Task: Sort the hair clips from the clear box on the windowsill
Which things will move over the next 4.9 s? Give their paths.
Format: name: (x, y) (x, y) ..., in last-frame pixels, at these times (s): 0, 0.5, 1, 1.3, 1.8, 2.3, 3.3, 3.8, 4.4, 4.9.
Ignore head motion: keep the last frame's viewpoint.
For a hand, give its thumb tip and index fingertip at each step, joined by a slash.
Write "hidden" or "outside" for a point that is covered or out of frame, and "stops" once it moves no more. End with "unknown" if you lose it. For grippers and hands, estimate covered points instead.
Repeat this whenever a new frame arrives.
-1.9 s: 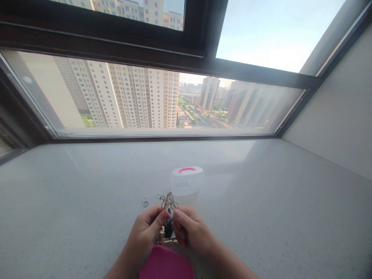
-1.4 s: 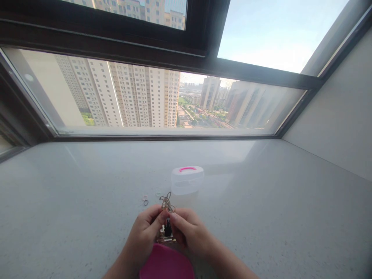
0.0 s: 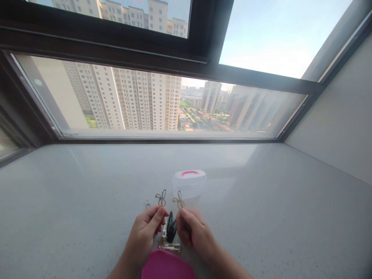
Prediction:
gold bunny-shaped hair clip: (162, 202) (165, 205) (165, 205) (165, 204) (160, 202) (167, 206) (162, 205) (163, 206) (161, 210) (164, 214)
gold bunny-shaped hair clip: (181, 205) (178, 206) (179, 205) (180, 204) (179, 208) (178, 207) (178, 207) (181, 204) (181, 206) (175, 213)
left hand: (165, 209)/(169, 218) (166, 211)/(165, 227) (166, 210)/(165, 227) (165, 209)/(166, 224) (160, 207)/(164, 218) (166, 211)/(167, 227) (168, 211)/(172, 219) (169, 213)/(169, 222) (170, 221)/(163, 224) (174, 221)/(172, 230)
right hand: (182, 209)/(182, 229) (182, 209)/(186, 228) (184, 208)/(187, 226) (183, 208)/(185, 228) (183, 210)/(189, 229) (181, 211)/(183, 230) (179, 211)/(173, 226) (183, 209)/(185, 221) (179, 213)/(171, 220) (175, 221)/(176, 233)

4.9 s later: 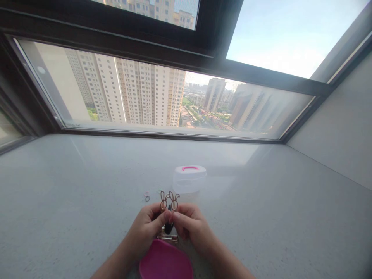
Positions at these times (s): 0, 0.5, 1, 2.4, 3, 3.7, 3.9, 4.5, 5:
gold bunny-shaped hair clip: (163, 205) (166, 203) (162, 199) (171, 205) (163, 199) stops
gold bunny-shaped hair clip: (174, 205) (175, 203) (176, 205) (177, 203) (180, 198) (177, 199) stops
left hand: (173, 212)/(170, 222) (170, 210)/(173, 207) (166, 204)/(163, 216) (177, 212)/(180, 229) (169, 206)/(167, 218) stops
right hand: (174, 212)/(174, 224) (173, 211)/(173, 224) (174, 213)/(170, 224) (175, 209)/(174, 221) (179, 203)/(177, 219) (176, 205)/(176, 221) stops

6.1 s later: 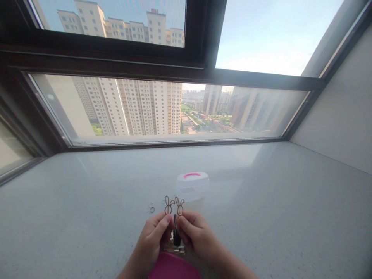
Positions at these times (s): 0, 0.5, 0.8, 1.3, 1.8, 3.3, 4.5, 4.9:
right hand: (179, 216)/(181, 234) (179, 213)/(181, 230) (180, 213)/(180, 229) (180, 213)/(182, 230) (180, 214)/(181, 230) (179, 212)/(174, 225) stops

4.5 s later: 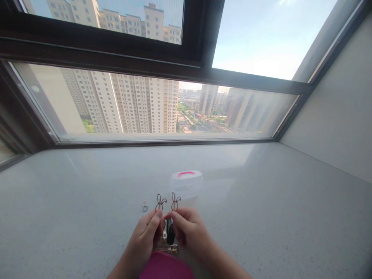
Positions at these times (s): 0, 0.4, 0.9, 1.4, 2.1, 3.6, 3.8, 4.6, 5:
left hand: (163, 210)/(161, 228) (164, 210)/(160, 229) (164, 210)/(161, 229) (162, 210)/(161, 229) (168, 214)/(169, 228) (168, 214)/(167, 228) stops
right hand: (172, 212)/(167, 224) (171, 213)/(165, 224) (171, 213)/(165, 225) (171, 215)/(167, 227) (170, 213)/(171, 228) stops

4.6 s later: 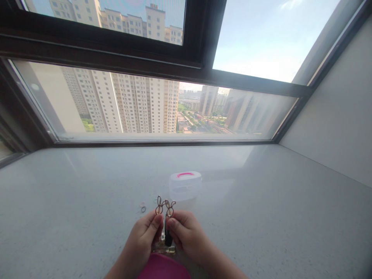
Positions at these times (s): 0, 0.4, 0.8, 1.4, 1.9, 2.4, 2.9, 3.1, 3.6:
gold bunny-shaped hair clip: (159, 209) (158, 208) (159, 209) (159, 210) (160, 210) (162, 212) (166, 216) stops
left hand: (164, 215)/(164, 229) (164, 214)/(163, 228) (165, 214)/(164, 228) (164, 215)/(162, 231) (165, 215)/(162, 231) (166, 218)/(166, 233) (169, 221)/(166, 239) (170, 222)/(168, 239) (171, 222)/(171, 238)
right hand: (167, 218)/(168, 234) (168, 216)/(170, 231) (169, 215)/(171, 231) (169, 216)/(172, 232) (169, 218)/(174, 235) (167, 221)/(171, 237) (167, 222)/(174, 238) stops

